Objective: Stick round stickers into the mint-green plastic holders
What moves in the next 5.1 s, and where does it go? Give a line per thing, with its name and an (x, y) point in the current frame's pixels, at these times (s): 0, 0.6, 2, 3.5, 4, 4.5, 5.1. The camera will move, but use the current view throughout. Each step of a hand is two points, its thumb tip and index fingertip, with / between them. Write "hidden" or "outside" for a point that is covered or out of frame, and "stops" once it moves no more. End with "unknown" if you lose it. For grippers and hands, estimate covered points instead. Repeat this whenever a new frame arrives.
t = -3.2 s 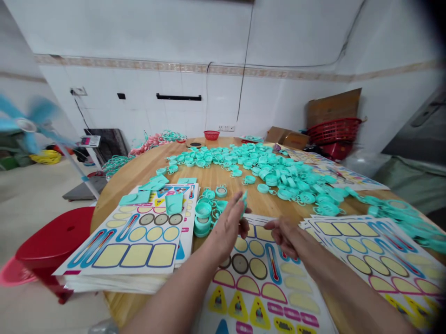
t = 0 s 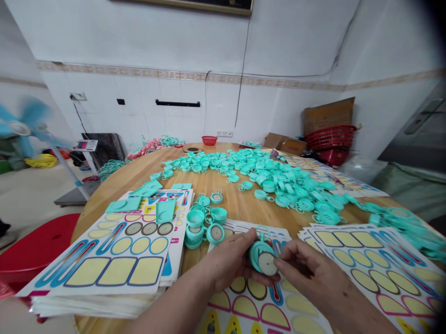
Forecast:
mint-green round plastic holder: (262, 257) (263, 264) (263, 265) (223, 210) hidden hidden hidden
bunch of mint-green plastic holders: (307, 199) (307, 199) (307, 199) (307, 199) (307, 199) (281, 200) (252, 206)
left hand: (258, 230)/(276, 245) (264, 235)/(278, 254) (263, 235)/(274, 256) (227, 206)/(230, 206) (189, 195)/(183, 186) (210, 202)/(212, 198) (220, 206)/(225, 203)
right hand: (276, 259)/(284, 267) (273, 260)/(283, 269) (273, 262)/(281, 266) (278, 241)/(274, 241) (317, 200)/(318, 200) (286, 195)/(286, 193) (288, 214)/(287, 216)

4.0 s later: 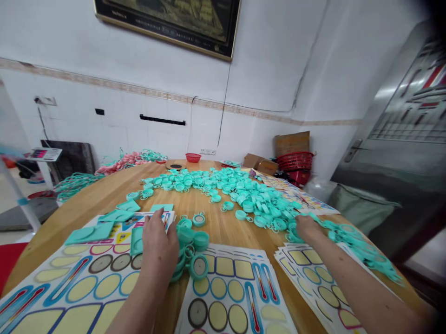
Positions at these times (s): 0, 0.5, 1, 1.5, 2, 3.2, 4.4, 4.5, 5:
mint-green round plastic holder: hidden hidden hidden (235, 242) (214, 250) (216, 268) (219, 262) (219, 262) (232, 263)
round gray dial sticker: (198, 313) (198, 313) (198, 313) (198, 313) (198, 313) (198, 313) (222, 299) (231, 283) (242, 272)
bunch of mint-green plastic holders: (277, 217) (258, 220) (233, 229) (228, 228) stops
left hand: (171, 220)/(165, 210) (193, 228)/(195, 223) (203, 233)/(208, 228) (237, 265)/(231, 228) (219, 243)/(216, 238) (221, 262)/(221, 262) unknown
right hand: (288, 221)/(289, 220) (263, 216)/(263, 213) (265, 236)/(264, 237) (259, 248)/(261, 253) (245, 260)/(238, 272) (218, 306)/(212, 312) (225, 293)/(237, 300) (235, 278)/(245, 286) (246, 267)/(255, 275)

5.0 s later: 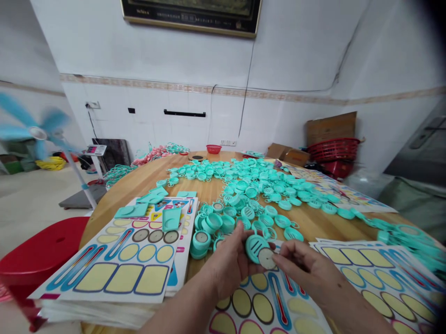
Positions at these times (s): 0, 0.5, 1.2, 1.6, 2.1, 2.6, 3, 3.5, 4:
mint-green round plastic holder: (256, 249) (261, 252) (265, 253) (268, 251) (269, 253) (269, 252) (269, 252) (264, 247) (264, 246)
left hand: (242, 223)/(263, 234) (254, 232)/(265, 234) (260, 235)/(270, 238) (263, 235)/(271, 235) (262, 236)/(274, 241) (262, 236)/(273, 240) (262, 237)/(272, 239) (275, 249)/(276, 244) (269, 250)/(270, 240)
right hand: (273, 254)/(283, 263) (273, 254)/(285, 263) (274, 252)/(284, 262) (276, 249)/(285, 258) (276, 249)/(284, 258) (275, 249)/(286, 259) (275, 249)/(286, 260) (276, 252)/(283, 254) (273, 250)/(281, 254)

